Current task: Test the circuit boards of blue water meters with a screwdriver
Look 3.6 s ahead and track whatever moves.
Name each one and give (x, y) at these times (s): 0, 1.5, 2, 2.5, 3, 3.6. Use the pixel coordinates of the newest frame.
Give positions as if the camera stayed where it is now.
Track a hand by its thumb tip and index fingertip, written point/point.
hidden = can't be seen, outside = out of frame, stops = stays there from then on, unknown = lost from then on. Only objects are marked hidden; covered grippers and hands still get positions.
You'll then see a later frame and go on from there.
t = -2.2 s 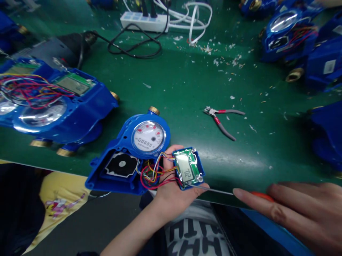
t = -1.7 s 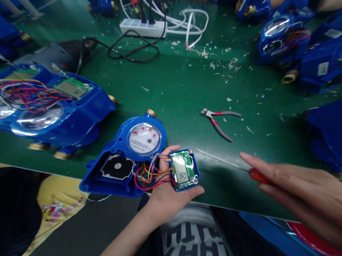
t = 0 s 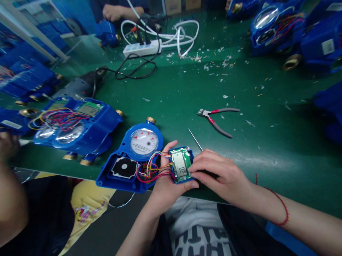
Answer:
right hand: (193, 172)/(190, 174) (182, 182)/(187, 186) (190, 172)/(189, 179) (190, 171)/(189, 179) unknown

